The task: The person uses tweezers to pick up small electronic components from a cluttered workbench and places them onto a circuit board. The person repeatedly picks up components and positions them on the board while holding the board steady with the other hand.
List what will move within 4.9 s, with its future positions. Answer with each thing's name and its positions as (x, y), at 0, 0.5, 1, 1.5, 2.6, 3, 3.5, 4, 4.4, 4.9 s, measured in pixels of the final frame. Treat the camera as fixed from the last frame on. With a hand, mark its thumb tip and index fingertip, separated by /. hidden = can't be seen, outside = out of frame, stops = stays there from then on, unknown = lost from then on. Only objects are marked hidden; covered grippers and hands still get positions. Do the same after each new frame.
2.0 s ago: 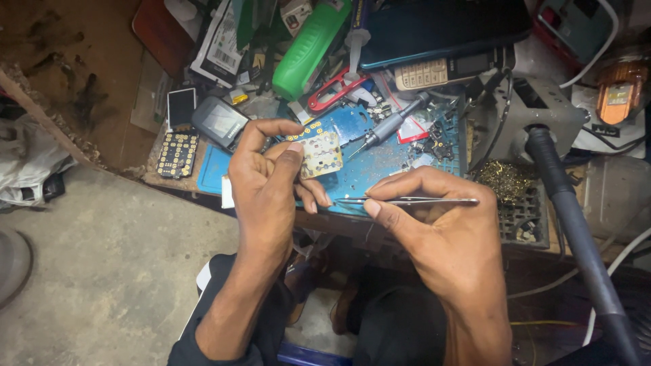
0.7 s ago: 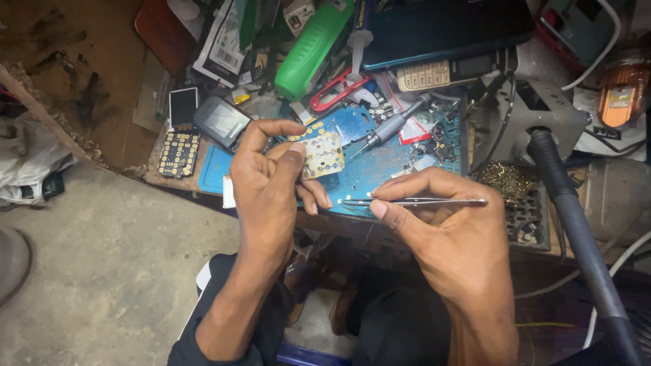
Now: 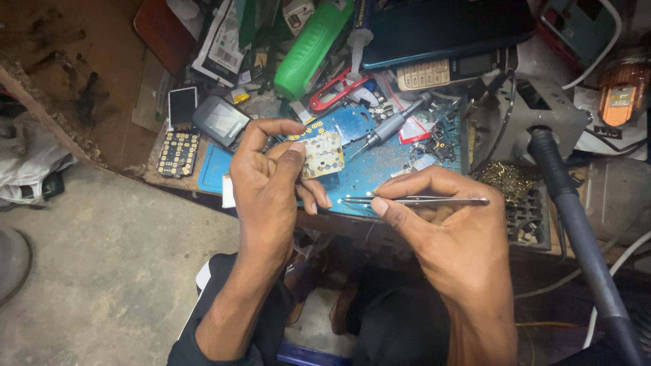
right hand: (377, 206)/(382, 195) (376, 205)/(384, 193) (376, 208)/(381, 195) (375, 209)/(381, 197) (386, 197)/(398, 186) (384, 197)/(394, 185) (381, 199)/(389, 186) (377, 202)/(383, 190) stops

